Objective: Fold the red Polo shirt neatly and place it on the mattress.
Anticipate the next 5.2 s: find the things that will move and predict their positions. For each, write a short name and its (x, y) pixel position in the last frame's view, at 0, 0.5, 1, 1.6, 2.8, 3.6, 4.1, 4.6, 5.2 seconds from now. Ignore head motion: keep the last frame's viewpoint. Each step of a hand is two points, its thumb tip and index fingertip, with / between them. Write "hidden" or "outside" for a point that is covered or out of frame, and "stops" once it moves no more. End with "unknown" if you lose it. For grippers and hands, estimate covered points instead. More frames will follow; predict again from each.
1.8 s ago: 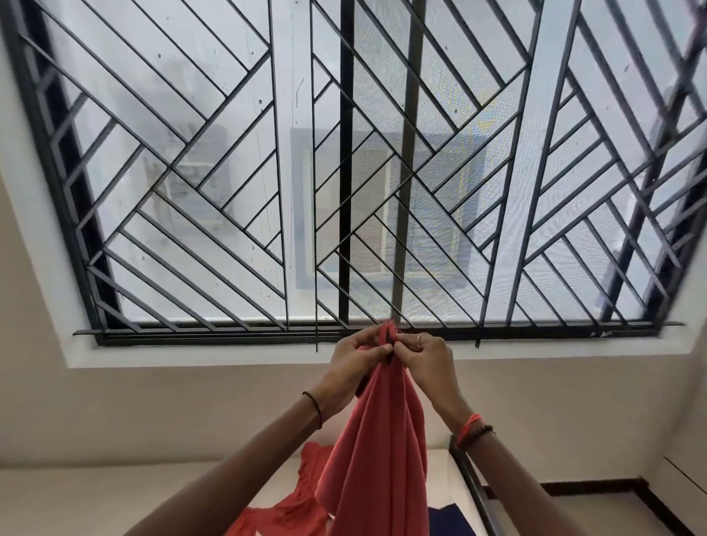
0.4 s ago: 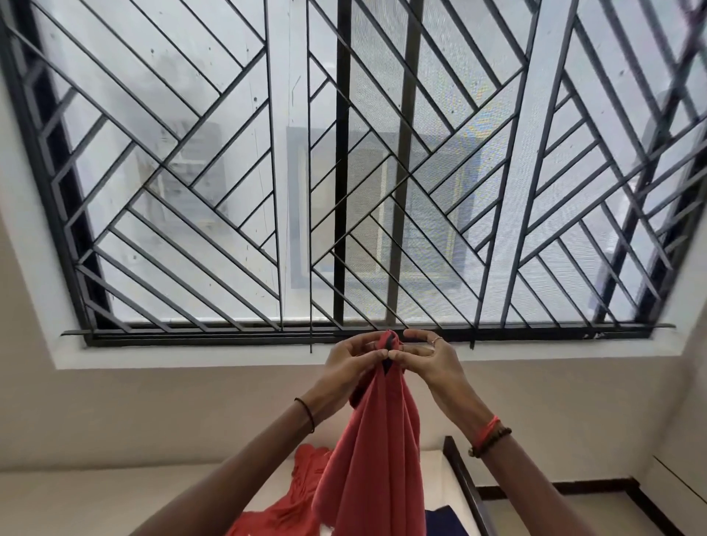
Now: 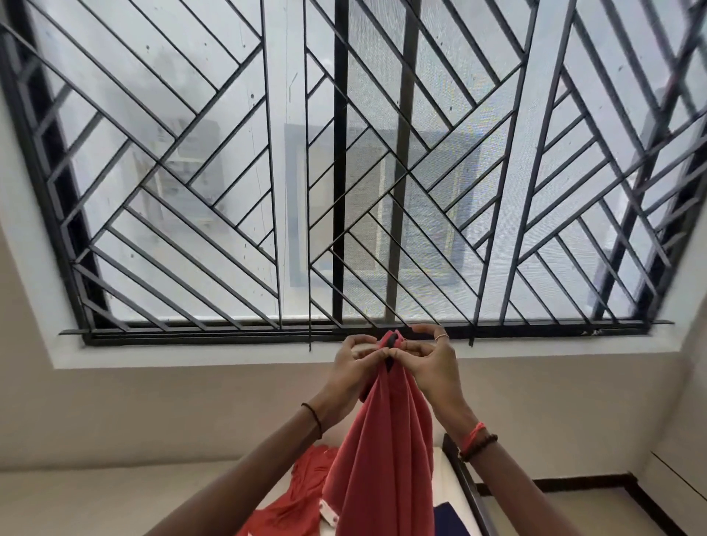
red polo shirt: (384, 459) (378, 464) (363, 459) (380, 458) (385, 457) (390, 450) (401, 443) (383, 453) (392, 446)
left hand: (388, 353)/(380, 339) (388, 361)/(391, 349) (385, 360)/(391, 354) (393, 367)/(398, 359) (405, 365)/(406, 365) (413, 354)/(416, 347) (405, 341)/(413, 330) (404, 351)/(410, 330) (344, 403)/(348, 409)
right hand: (387, 353)/(413, 331) (385, 363)/(401, 330) (399, 368)/(399, 362) (398, 363)/(399, 366) (407, 362)/(411, 355) (417, 357)/(419, 352) (417, 339)/(419, 333) (394, 373)/(393, 349) (405, 351)/(404, 333)

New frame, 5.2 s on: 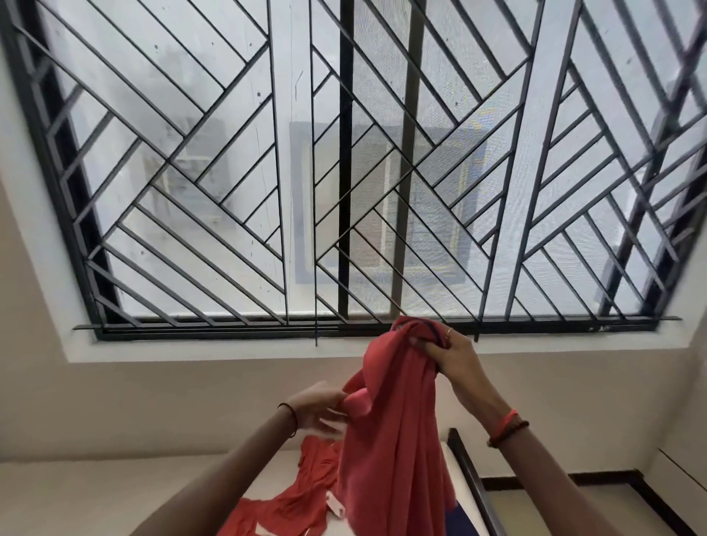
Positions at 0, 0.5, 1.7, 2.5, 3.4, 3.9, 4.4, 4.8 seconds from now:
red polo shirt: (398, 437) (377, 445) (439, 424) (447, 400) (462, 405) (441, 398) (439, 399) (442, 405)
left hand: (351, 396)/(354, 401) (380, 318)/(388, 328) (365, 335)/(371, 336) (402, 307)/(396, 334) (421, 328)/(423, 332) (400, 335)/(416, 329) (411, 310)/(423, 332) (418, 378)/(430, 373)
right hand: (411, 344)/(410, 327) (409, 396)/(414, 382) (474, 277)/(482, 274) (466, 248)/(476, 246) (491, 256)/(499, 253) (469, 257)/(472, 256) (448, 263)/(451, 262) (465, 253)/(465, 247)

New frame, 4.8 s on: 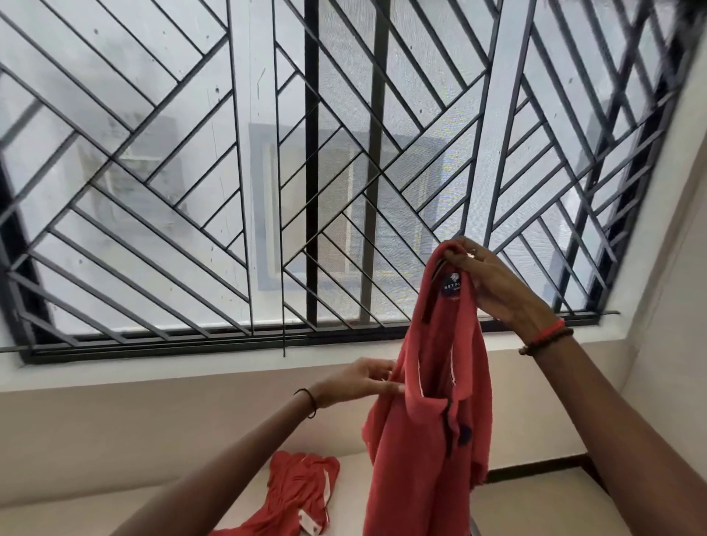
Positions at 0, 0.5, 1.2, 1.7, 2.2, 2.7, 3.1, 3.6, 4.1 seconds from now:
red polo shirt: (428, 414) (410, 417) (378, 421) (385, 410) (377, 418) (375, 412) (365, 398) (351, 406) (366, 434)
left hand: (399, 387)/(411, 381) (355, 303)/(358, 316) (332, 265)/(338, 271) (333, 269)/(338, 280) (404, 303)/(400, 308) (383, 282)/(383, 284) (356, 264)/(357, 268) (317, 274)/(316, 280) (327, 312)/(316, 325)
right hand: (446, 257)/(444, 251) (486, 282)/(478, 268) (460, 346)/(440, 329) (431, 296)/(427, 292) (393, 281)/(396, 278) (401, 370)/(397, 346) (446, 353)/(440, 348) (472, 348)/(472, 356) (470, 333)/(465, 340)

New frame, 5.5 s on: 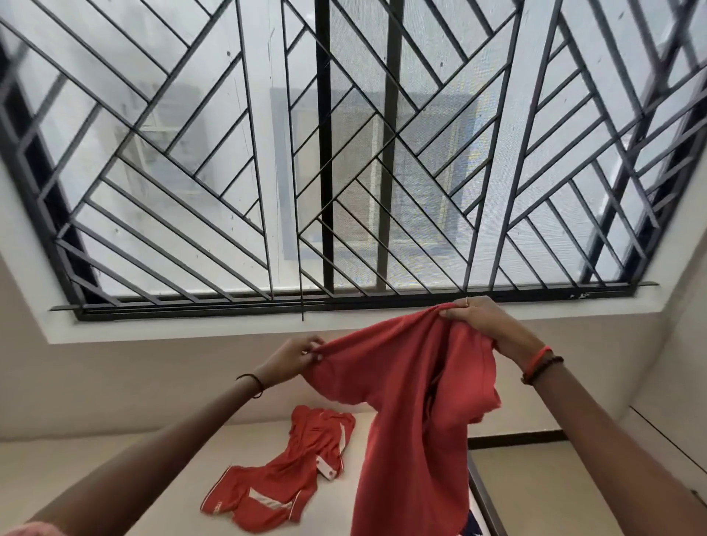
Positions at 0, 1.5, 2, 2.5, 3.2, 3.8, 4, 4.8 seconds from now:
red polo shirt: (414, 414) (418, 416) (385, 371) (361, 376) (361, 353) (344, 357) (337, 367) (312, 433)
left hand: (315, 357)/(322, 356) (392, 333)/(408, 330) (370, 266)/(373, 263) (366, 246)/(370, 241) (344, 225)/(349, 220) (270, 262)/(273, 263) (246, 287)/(250, 286) (234, 358)/(226, 362)
right hand: (439, 316)/(436, 317) (432, 330)/(425, 336) (474, 357)/(474, 368) (368, 402)/(385, 384) (398, 354)/(420, 372) (417, 333)/(415, 323) (413, 333)/(419, 334) (382, 353)/(375, 356)

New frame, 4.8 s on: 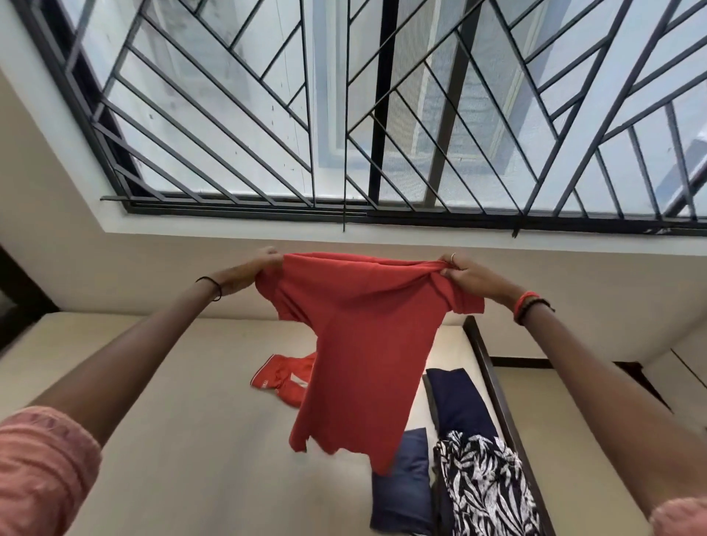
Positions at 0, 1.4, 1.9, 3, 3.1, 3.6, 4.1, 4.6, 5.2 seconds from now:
red polo shirt: (365, 343) (330, 417) outside (327, 534) (329, 535) outside outside (311, 532) (308, 530)
left hand: (288, 262)/(280, 265) (229, 413)/(221, 417) outside outside/(324, 503) outside outside outside outside outside
right hand: (443, 273)/(434, 276) (379, 441)/(377, 425) outside outside outside outside (361, 503)/(358, 505) (347, 451)/(351, 462) (331, 480)/(338, 462)

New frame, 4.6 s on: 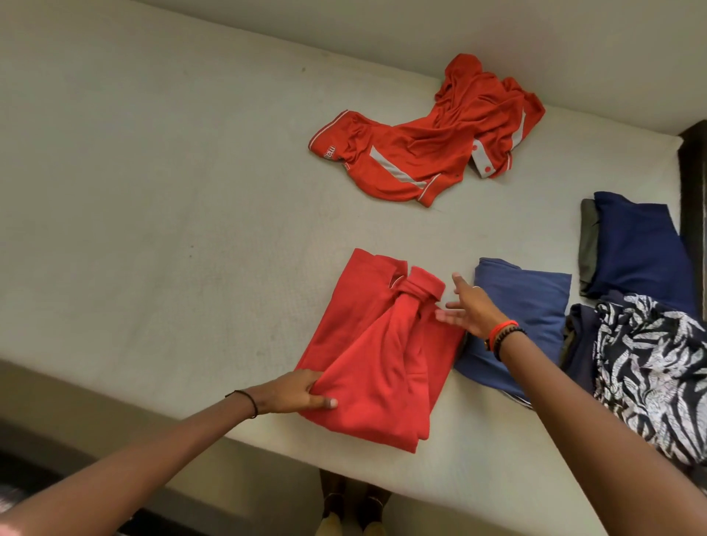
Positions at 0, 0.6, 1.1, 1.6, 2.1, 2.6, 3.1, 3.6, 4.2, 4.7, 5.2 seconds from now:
red polo shirt: (379, 356) (374, 351) (381, 343) (379, 359) (375, 397) (387, 361) (386, 359) (382, 361) (380, 363) (379, 342) (417, 305)
left hand: (342, 401)/(342, 393) (312, 408)/(331, 384) (320, 420)/(334, 374) (303, 409)/(332, 373) (314, 401)/(323, 394) (342, 309)/(343, 296) (386, 364)/(384, 330) (384, 363)/(383, 330) (360, 370)/(356, 381) (369, 328)/(357, 316) (405, 274)/(395, 255)
right hand: (447, 275)/(447, 290) (413, 302)/(426, 284) (365, 428)/(375, 374) (424, 453)/(413, 398) (440, 444)/(435, 448) (447, 355)/(448, 361) (395, 367)/(403, 333) (389, 360)/(398, 328) (380, 367)/(398, 312) (388, 345)/(395, 333) (412, 323)/(452, 313)

